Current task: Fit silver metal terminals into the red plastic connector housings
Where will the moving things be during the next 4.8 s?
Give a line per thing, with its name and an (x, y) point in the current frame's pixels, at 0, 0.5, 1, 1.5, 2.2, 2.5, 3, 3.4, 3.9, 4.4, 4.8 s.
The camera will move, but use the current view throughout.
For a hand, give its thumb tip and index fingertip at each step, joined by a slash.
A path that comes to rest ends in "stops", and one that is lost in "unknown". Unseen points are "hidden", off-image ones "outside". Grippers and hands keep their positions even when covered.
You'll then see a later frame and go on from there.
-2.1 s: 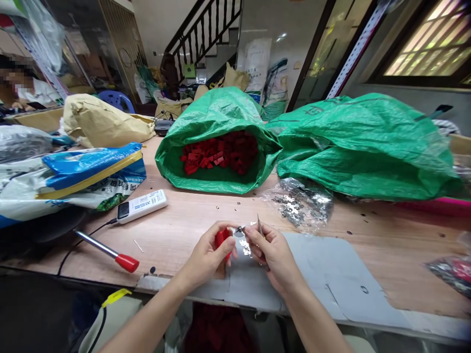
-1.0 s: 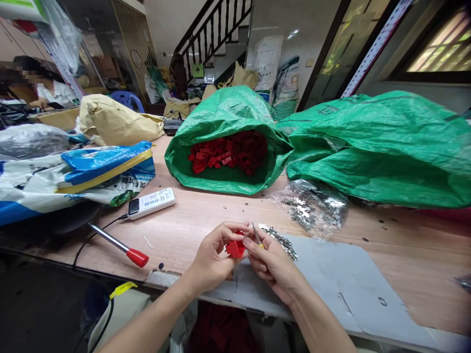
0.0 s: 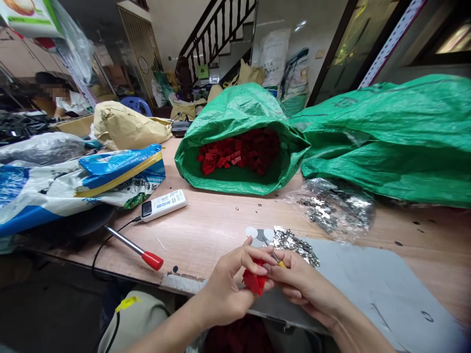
red plastic connector housing: (255, 280) (247, 266) (251, 270) (236, 244) (259, 274) (260, 275) (257, 273) (256, 275) (257, 277) (258, 277) (259, 280)
small yellow-handled screwdriver: (279, 261) (292, 258) (275, 250) (280, 269) (293, 281) (289, 275) (285, 271) (290, 275) (285, 275) (288, 268) (282, 266)
left hand: (268, 287)/(260, 277) (259, 283)/(253, 267) (262, 286)/(261, 261) (247, 251)/(240, 228) (263, 288)/(267, 265) (264, 288)/(269, 270) (262, 288)/(266, 269) (265, 287)/(263, 269) (263, 289)/(267, 272) (265, 288)/(264, 271) (265, 289)/(267, 276)
right hand: (258, 261)/(252, 263) (272, 255)/(269, 253) (271, 247)/(272, 256) (268, 265)/(271, 278) (275, 281)/(274, 286) (270, 277)/(282, 276) (267, 274)/(278, 268) (269, 272)/(280, 270) (271, 275)/(280, 272) (272, 273)/(284, 269) (271, 274)/(278, 267)

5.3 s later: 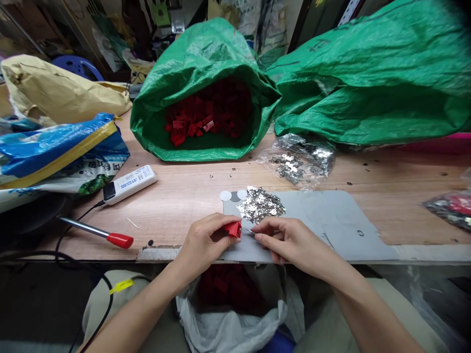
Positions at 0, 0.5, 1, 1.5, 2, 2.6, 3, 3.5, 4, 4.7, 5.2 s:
red plastic connector housing: (233, 229) (235, 230) (236, 231) (237, 233) (233, 228) (217, 219) (217, 215) hidden hidden hidden hidden
small yellow-handled screwdriver: (254, 233) (263, 239) (260, 238) (259, 240) (251, 231) (242, 231) (245, 231) hidden hidden (285, 155) (301, 153)
left hand: (237, 238)/(242, 222) (237, 238)/(245, 222) (237, 238)/(246, 224) (236, 237)/(247, 224) (234, 232)/(232, 217) (214, 202)/(219, 221) (210, 200)/(215, 220) unknown
right hand: (256, 235)/(252, 236) (256, 234)/(252, 243) (252, 235)/(252, 244) (251, 236)/(251, 244) (250, 232)/(249, 238) (232, 231)/(219, 212) (234, 224)/(222, 210) (254, 178)/(256, 169) (222, 133)/(228, 133) (277, 161)/(276, 164) (294, 156)/(295, 160)

